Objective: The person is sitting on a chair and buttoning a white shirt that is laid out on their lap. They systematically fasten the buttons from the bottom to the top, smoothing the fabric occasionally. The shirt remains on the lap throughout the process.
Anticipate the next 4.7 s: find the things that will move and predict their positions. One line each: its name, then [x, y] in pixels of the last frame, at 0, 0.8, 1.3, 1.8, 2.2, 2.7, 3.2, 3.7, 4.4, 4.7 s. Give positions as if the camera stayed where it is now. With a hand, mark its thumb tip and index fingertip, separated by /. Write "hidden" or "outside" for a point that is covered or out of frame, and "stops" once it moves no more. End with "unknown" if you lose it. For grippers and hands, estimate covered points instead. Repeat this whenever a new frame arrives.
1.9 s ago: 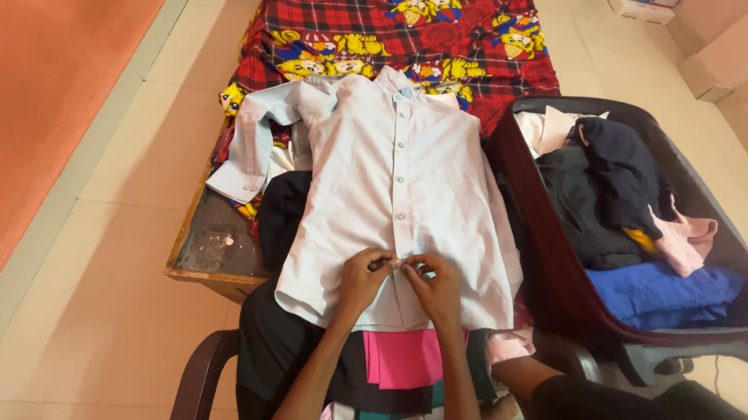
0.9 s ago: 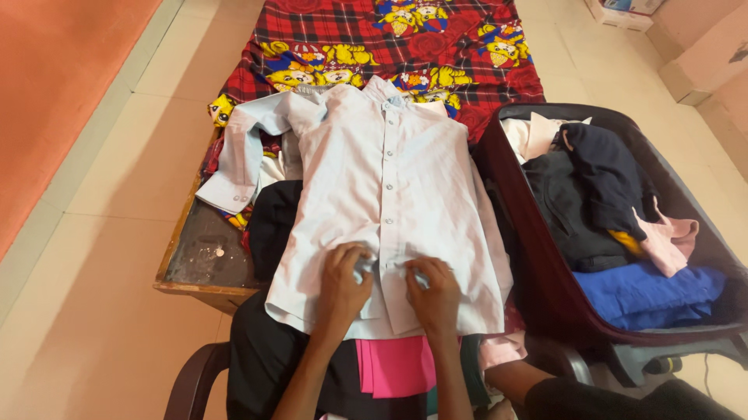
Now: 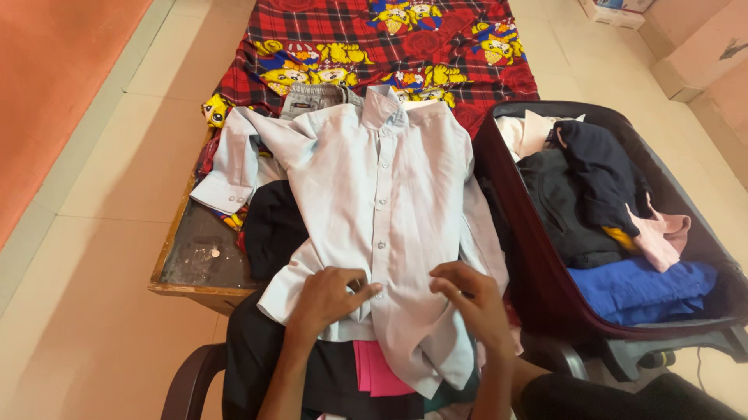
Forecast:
left hand: [376, 287]/[359, 292] [378, 276]/[375, 272] [380, 278]/[375, 275] [380, 276]/[372, 275] [379, 281]/[373, 279] [374, 275]/[369, 275] [377, 276]/[374, 269] [381, 275]/[380, 267] [351, 258]/[339, 248] [322, 286]/[314, 254]
right hand: [437, 283]/[434, 276] [386, 281]/[383, 280] [388, 275]/[389, 279] [389, 275]/[384, 276] [383, 277]/[381, 280] [389, 272]/[385, 276] [385, 273]/[385, 275] [392, 274]/[383, 268] [420, 272]/[421, 274] [430, 270]/[454, 242]

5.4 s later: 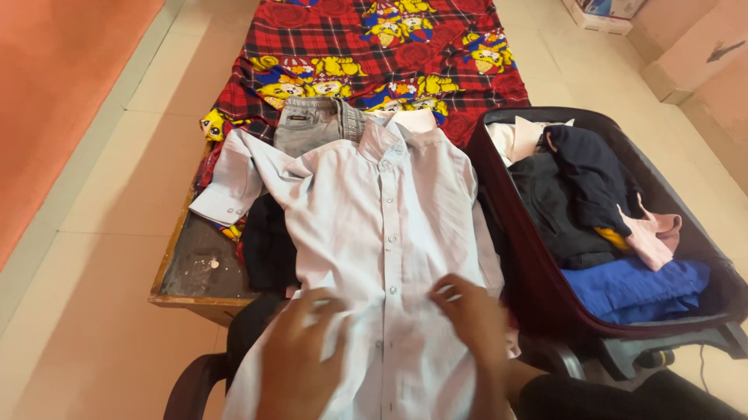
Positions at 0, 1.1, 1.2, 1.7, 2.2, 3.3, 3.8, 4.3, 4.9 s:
white button-up shirt: [389, 266] [387, 267] [388, 267] [387, 266] [387, 267] [384, 286] [385, 288] [383, 291] [379, 294]
left hand: [347, 324]/[341, 313] [381, 294]/[379, 290] [382, 291]/[379, 290] [383, 291]/[380, 286] [379, 294]/[375, 283] [381, 276]/[382, 269] [383, 277]/[382, 272] [377, 272]/[377, 267] [376, 278]/[375, 271]
right hand: [433, 296]/[438, 293] [389, 291]/[395, 298] [390, 291]/[395, 298] [393, 297]/[391, 289] [393, 286]/[389, 288] [392, 267]/[394, 266] [393, 277]/[398, 272] [386, 275]/[393, 269] [375, 288]/[383, 271]

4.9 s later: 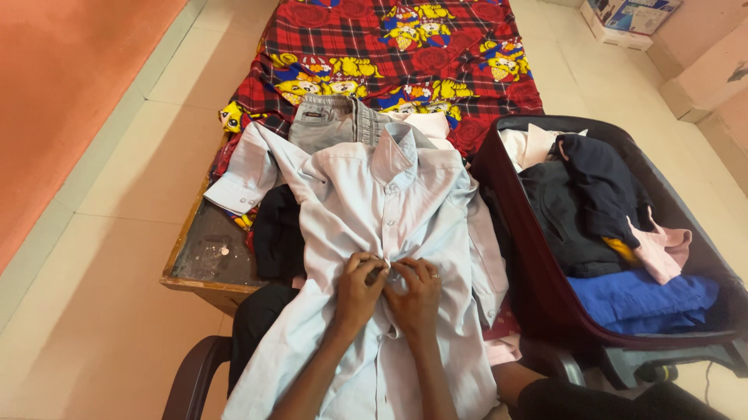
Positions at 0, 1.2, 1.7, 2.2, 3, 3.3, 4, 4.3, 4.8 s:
white button-up shirt: [387, 287] [383, 309] [383, 314] [382, 314] [383, 312] [377, 313] [381, 315] stops
left hand: [385, 271]/[384, 265] [390, 272]/[381, 276] [388, 277]/[381, 274] [386, 277]/[380, 276] [388, 275]/[385, 269] [377, 258]/[369, 253] [382, 267]/[380, 263] stops
right hand: [384, 281]/[392, 265] [391, 299]/[396, 293] [394, 276]/[396, 273] [392, 276]/[396, 280] [393, 280]/[397, 274] [391, 290]/[393, 283] [388, 269]/[391, 263] stops

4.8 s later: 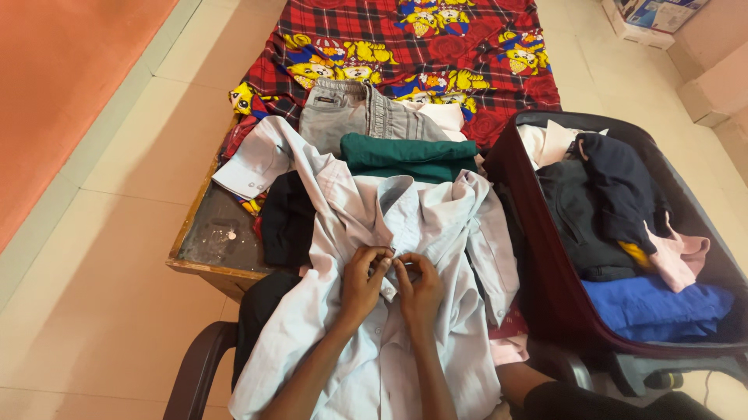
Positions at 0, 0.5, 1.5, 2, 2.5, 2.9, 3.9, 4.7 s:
white button-up shirt: [389, 312] [390, 313] [389, 313] [394, 313] [391, 312] [393, 292] [413, 217] [409, 225]
left hand: [387, 260]/[390, 253] [389, 260]/[392, 255] [400, 271]/[398, 261] [406, 277]/[403, 267] [387, 260]/[385, 258] [374, 213]/[341, 221] [398, 189]/[389, 165] [341, 243]/[316, 221]
right hand: [397, 262]/[402, 259] [398, 262]/[396, 263] [408, 267]/[399, 266] [410, 264]/[410, 265] [425, 262]/[425, 260] [440, 232]/[461, 241] [441, 231]/[447, 218] [414, 255]/[418, 246]

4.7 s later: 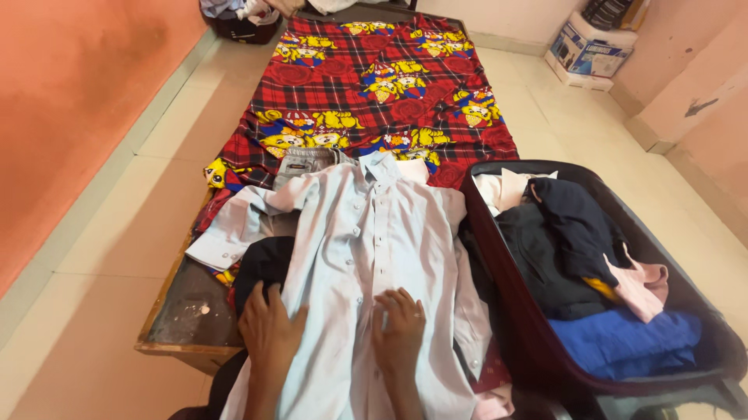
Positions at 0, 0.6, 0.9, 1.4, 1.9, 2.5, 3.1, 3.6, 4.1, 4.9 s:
white button-up shirt: [368, 278] [364, 289] [356, 296] [361, 295] [361, 283] [359, 294] [358, 289] [363, 291] [373, 286] [369, 289]
left hand: [302, 305]/[274, 286] [291, 347]/[285, 330] [324, 409]/[317, 399] [334, 413]/[327, 398] [335, 374]/[332, 361] [345, 386]/[342, 377] [345, 383]/[348, 368] [354, 374]/[339, 367] [365, 375]/[359, 356] [363, 367]/[357, 358]
right hand: [376, 308]/[380, 299] [335, 343]/[346, 323] [348, 358]/[346, 338] [376, 382]/[382, 369] [379, 362]/[385, 355] [369, 363]/[375, 363] [401, 398]/[409, 389] [384, 375]/[390, 379] [376, 375]/[379, 365] [374, 381]/[380, 368]

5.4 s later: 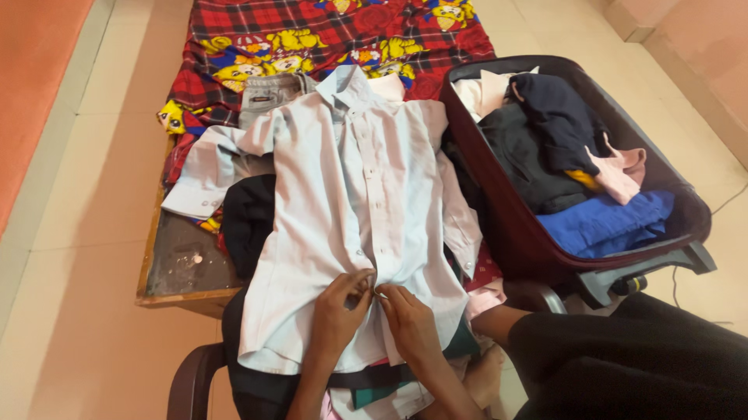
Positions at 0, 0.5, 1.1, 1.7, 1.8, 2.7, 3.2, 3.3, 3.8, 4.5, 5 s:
white button-up shirt: [366, 222] [369, 224] [366, 220] [365, 215] [365, 217] [364, 223] [367, 246] stops
left hand: [370, 292]/[370, 270] [378, 299]/[381, 282] [382, 291]/[380, 287] [381, 291]/[385, 274] [378, 289]/[385, 273] [301, 309]/[310, 290] [350, 309]/[358, 292] [355, 297]/[362, 283] [371, 296]/[368, 290] [374, 296]/[370, 291] [372, 294]/[363, 292]
right hand: [384, 301]/[381, 289] [388, 298]/[385, 290] [396, 300]/[397, 290] [385, 310]/[389, 285] [387, 308]/[389, 285] [431, 313]/[420, 271] [379, 301]/[383, 284] [366, 305]/[376, 281] [391, 296]/[390, 293] [382, 295]/[382, 295] [379, 297]/[378, 292]

